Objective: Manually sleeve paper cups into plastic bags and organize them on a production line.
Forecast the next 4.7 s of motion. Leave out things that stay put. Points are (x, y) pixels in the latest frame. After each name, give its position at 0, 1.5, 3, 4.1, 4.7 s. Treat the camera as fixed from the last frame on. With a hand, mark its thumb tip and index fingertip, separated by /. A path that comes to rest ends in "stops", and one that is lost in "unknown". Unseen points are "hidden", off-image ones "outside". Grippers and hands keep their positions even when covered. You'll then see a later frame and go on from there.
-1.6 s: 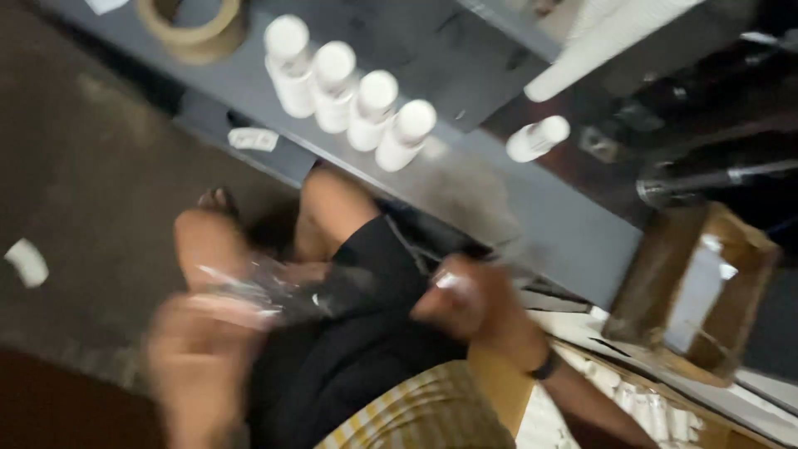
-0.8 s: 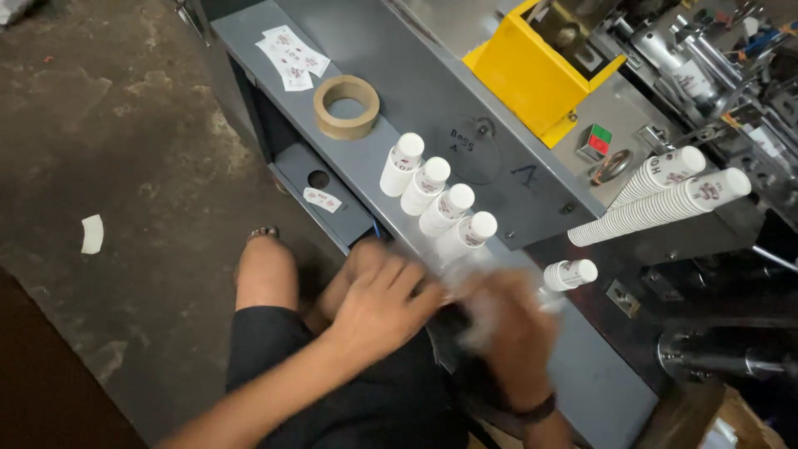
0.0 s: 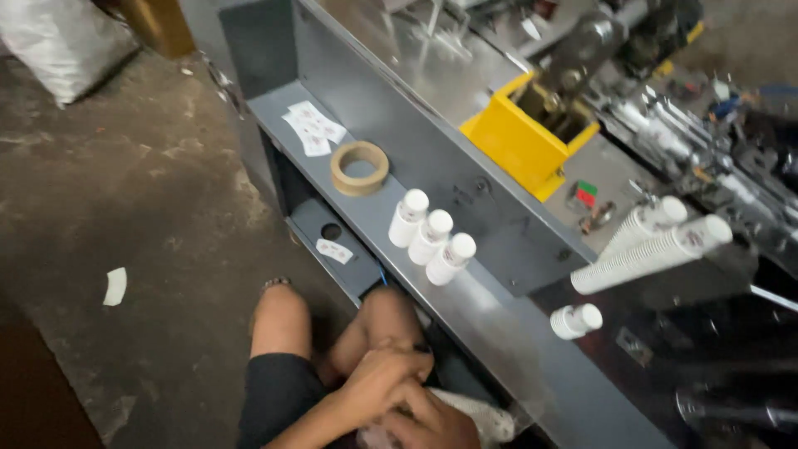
short stack of white paper cups: (450, 258) (450, 258) (444, 291) outside hidden
clear plastic sleeve: hidden (355, 392) (451, 296) outside hidden
clear plastic sleeve: hidden hidden hidden (495, 324) (401, 385)
left hand: (427, 391)/(425, 369) (303, 384)/(302, 382) (409, 334)/(428, 310) (396, 436)/(397, 427) (357, 416)/(354, 422)
right hand: (394, 444)/(392, 430) (472, 428)/(478, 431) (448, 331)/(457, 315) outside/(490, 403) (465, 411)/(487, 403)

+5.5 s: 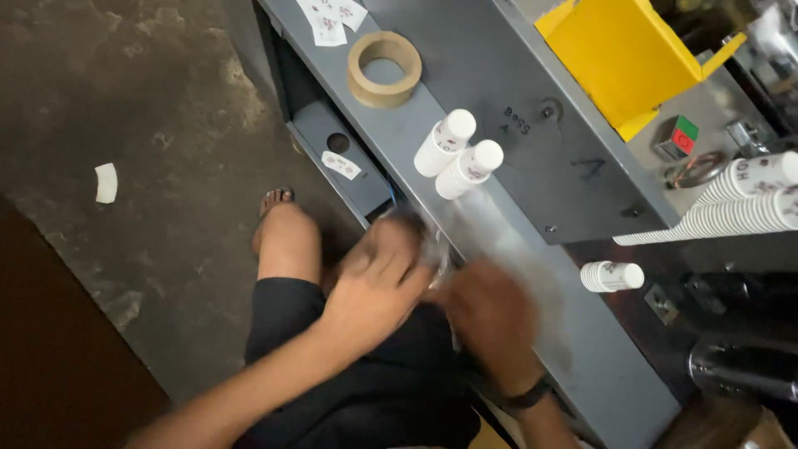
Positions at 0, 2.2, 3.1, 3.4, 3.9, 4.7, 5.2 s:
long stack of white paper cups: (717, 221) (717, 221) (717, 221) outside (677, 277) (539, 143) (557, 188)
short stack of white paper cups: hidden hidden hidden hidden hidden (425, 171) (439, 155)
left hand: (419, 289)/(428, 269) (523, 339)/(514, 321) (505, 300)/(516, 296) (527, 306)/(525, 290) (504, 283)/(494, 234) (454, 189)/(426, 158) (486, 227)/(454, 190)
right hand: (439, 290)/(446, 286) outside (594, 269)/(630, 254) outside (707, 277)/(732, 227) (460, 173)/(503, 113) (497, 187)/(563, 144)

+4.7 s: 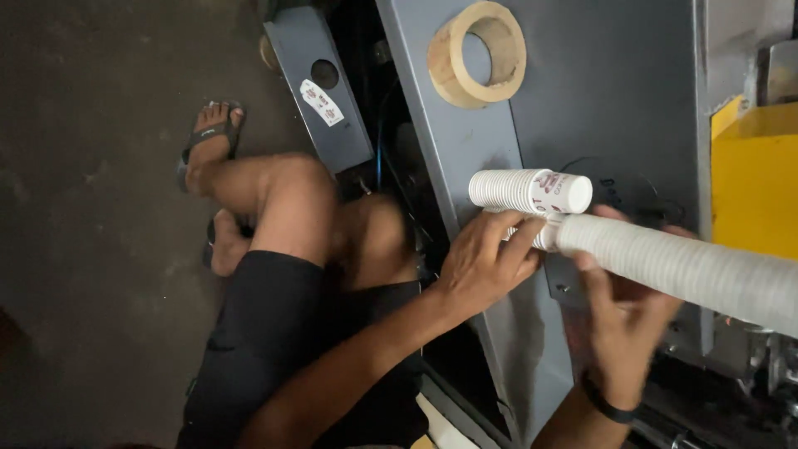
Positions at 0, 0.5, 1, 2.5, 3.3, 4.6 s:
long stack of white paper cups: (673, 264) (671, 311) (723, 347) hidden hidden hidden
long stack of white paper cups: hidden hidden hidden (714, 404) (732, 444) hidden
short stack of white paper cups: (524, 229) (552, 220) stops
left hand: (535, 251)/(533, 218) (550, 298)/(545, 260) (556, 308)/(548, 269) (546, 367)/(556, 324) (554, 377)/(550, 334) (507, 353)/(506, 333)
right hand: (582, 263)/(671, 233) (638, 311)/(708, 284) (650, 333)/(748, 319) (730, 400)/(778, 381) (639, 407)/(698, 390) outside

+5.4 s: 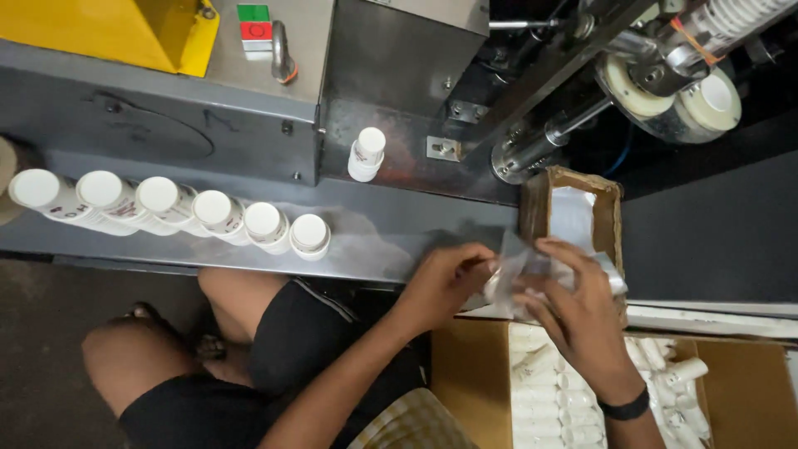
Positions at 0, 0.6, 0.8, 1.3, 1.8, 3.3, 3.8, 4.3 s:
clear plastic sleeve: (524, 274) (534, 270) (522, 263) (569, 280) (525, 292) (300, 346) (329, 351) (333, 214)
short stack of white paper cups: (309, 236) (309, 236) (309, 236) (309, 236) (309, 236) (309, 236) (309, 236) (330, 247)
left hand: (491, 272)/(495, 263) (506, 242)/(504, 246) (502, 250)/(491, 239) (519, 287)/(487, 211) (464, 291)/(467, 284) (248, 403)/(245, 409) (302, 363)/(301, 353) (313, 303)/(321, 277)
right hand: (519, 301)/(523, 285) (513, 273)/(521, 265) (537, 252)/(554, 234) (585, 291)/(578, 277) (547, 266)/(555, 239) (316, 395)/(325, 377) (340, 347)/(333, 329) (364, 257)/(348, 238)

